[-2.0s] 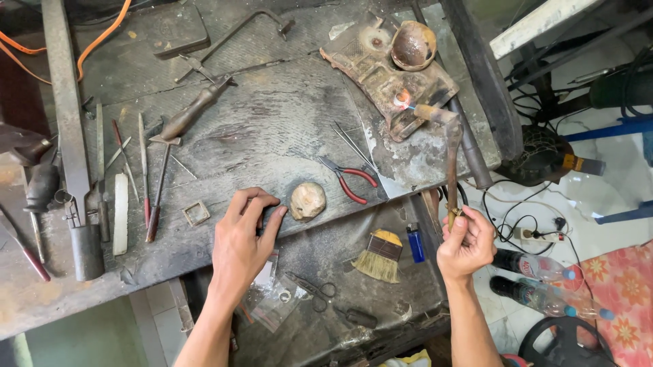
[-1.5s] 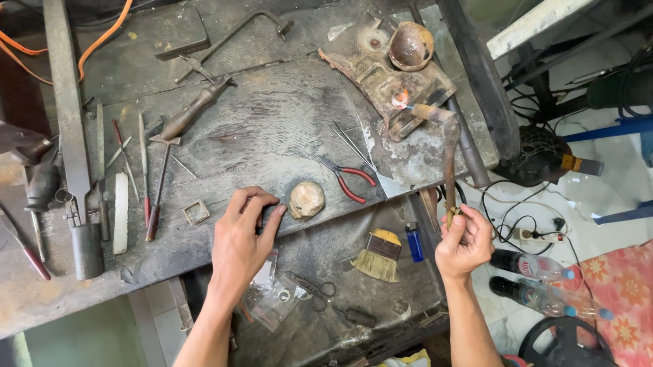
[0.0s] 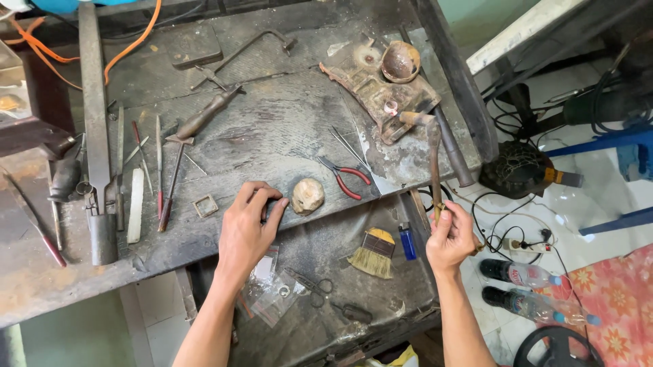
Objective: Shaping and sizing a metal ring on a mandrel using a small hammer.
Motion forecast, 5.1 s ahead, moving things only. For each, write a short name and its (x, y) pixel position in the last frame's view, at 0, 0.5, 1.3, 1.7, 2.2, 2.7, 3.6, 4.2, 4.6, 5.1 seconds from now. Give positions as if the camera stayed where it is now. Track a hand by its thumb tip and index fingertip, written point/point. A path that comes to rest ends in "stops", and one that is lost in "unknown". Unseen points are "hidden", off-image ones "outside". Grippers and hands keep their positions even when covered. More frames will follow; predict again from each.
gas torch with brass valve: (435, 168) (444, 167) (434, 24) stops
metal tweezers: (350, 149) (350, 149) (350, 149) (350, 149) (351, 144) (346, 146) (414, 97) (398, 85) (400, 83) (408, 100)
silver ring: (391, 106) (391, 106) (391, 106) (391, 106) (391, 106) (391, 106) (392, 105) (379, 95) stops
right hand: (449, 209)/(448, 203) (451, 208)/(478, 202) (459, 63)/(464, 34) (452, 57)/(457, 44) (343, 159)/(350, 154) (353, 156)/(359, 153) (426, 97)/(431, 97) (409, 85)/(412, 89) (411, 86)/(410, 82) (416, 104)/(424, 104)

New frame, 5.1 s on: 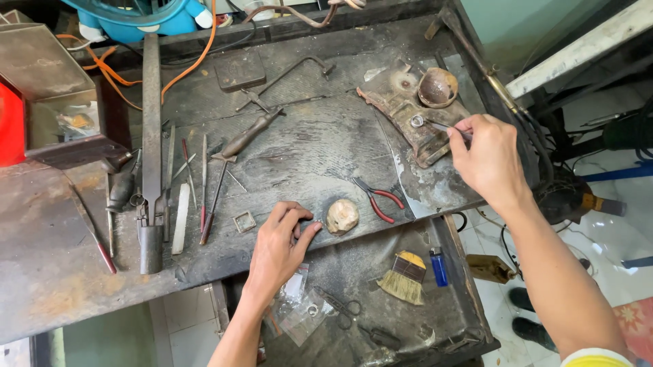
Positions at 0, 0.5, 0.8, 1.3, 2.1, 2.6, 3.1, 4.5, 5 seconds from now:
metal tweezers: (445, 127) (446, 121) (453, 139) (384, 178) stops
silver ring: (417, 120) (423, 123) (422, 122) (422, 122) (422, 122) (422, 122) (422, 122) (428, 116) (553, 80)
tapered steel ring mandrel: (474, 138) (474, 138) (474, 138) (474, 138) (483, 135) (463, 189) (445, 201) (440, 198) (528, 127)
right hand: (452, 131)/(460, 132) (453, 125)/(458, 125) (451, 137)/(456, 135) (446, 175)/(457, 163) (504, 185)/(499, 199) (477, 267)/(473, 275) (462, 277)/(461, 294) (442, 262)/(433, 274) (467, 237)/(455, 243)

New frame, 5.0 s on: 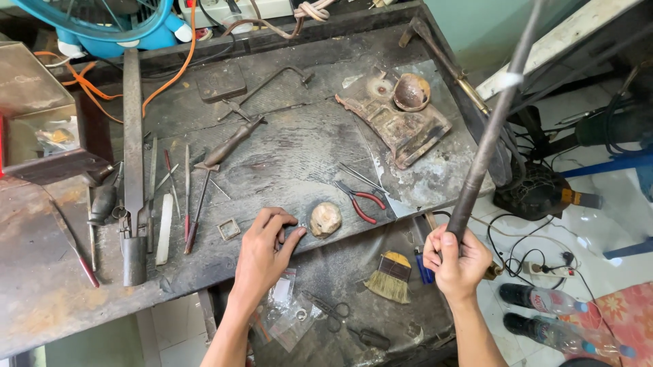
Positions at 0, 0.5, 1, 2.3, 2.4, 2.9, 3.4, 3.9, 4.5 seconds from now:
silver ring: (512, 80) (470, 179) (354, 177) (334, 162) (334, 162) (321, 170) (313, 172) (331, 181) (329, 253)
tapered steel ring mandrel: (494, 124) (488, 130) (361, 197) (345, 187) (345, 187) (327, 198) (315, 201) (335, 199) (324, 250)
left hand: (303, 229)/(294, 225) (301, 230)/(294, 224) (301, 230)/(295, 223) (298, 231)/(291, 226) (298, 231)/(291, 227) (297, 232)/(291, 226) (296, 231)/(290, 227) (299, 229)/(291, 224) (260, 230)/(253, 190)
right hand: (445, 231)/(434, 238) (424, 255)/(422, 255) (378, 253)/(379, 277) (375, 203)/(361, 234) (376, 203)/(359, 233) (342, 220)/(327, 233) (330, 244)/(307, 235) (356, 244)/(358, 260) (384, 297)/(389, 295)

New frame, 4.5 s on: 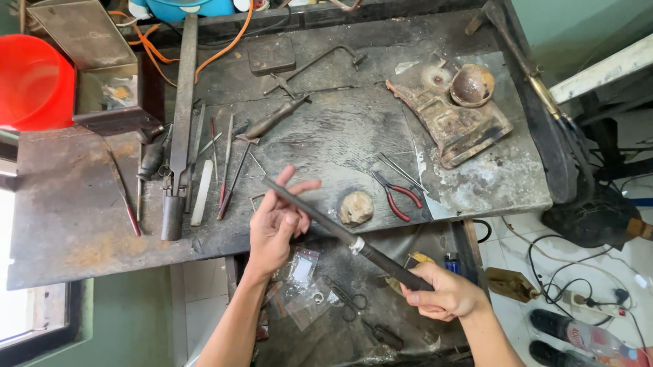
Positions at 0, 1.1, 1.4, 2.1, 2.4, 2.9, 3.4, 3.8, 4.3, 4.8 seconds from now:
silver ring: (357, 246) (365, 233) (366, 236) (365, 237) (362, 235) (363, 236) (365, 236) (368, 234) (372, 233) (377, 234)
tapered steel ring mandrel: (352, 242) (365, 233) (367, 236) (367, 238) (364, 236) (363, 236) (363, 236) (364, 233) (367, 231) (371, 231)
left hand: (292, 211)/(291, 170) (298, 211)/(289, 205) (306, 212)/(290, 202) (308, 215)/(287, 188) (306, 211)/(283, 184) (308, 214)/(280, 186) (312, 220)/(283, 188) (315, 221)/(287, 189) (317, 222)/(288, 189) (321, 223)/(292, 188)
right hand: (408, 300)/(413, 299) (445, 256)/(446, 246) (443, 262)/(450, 254) (451, 241)/(447, 242) (435, 249)/(447, 242) (416, 257)/(435, 249) (416, 252)/(437, 247) (418, 245)/(442, 245) (428, 242)/(445, 237) (444, 234)/(455, 243)

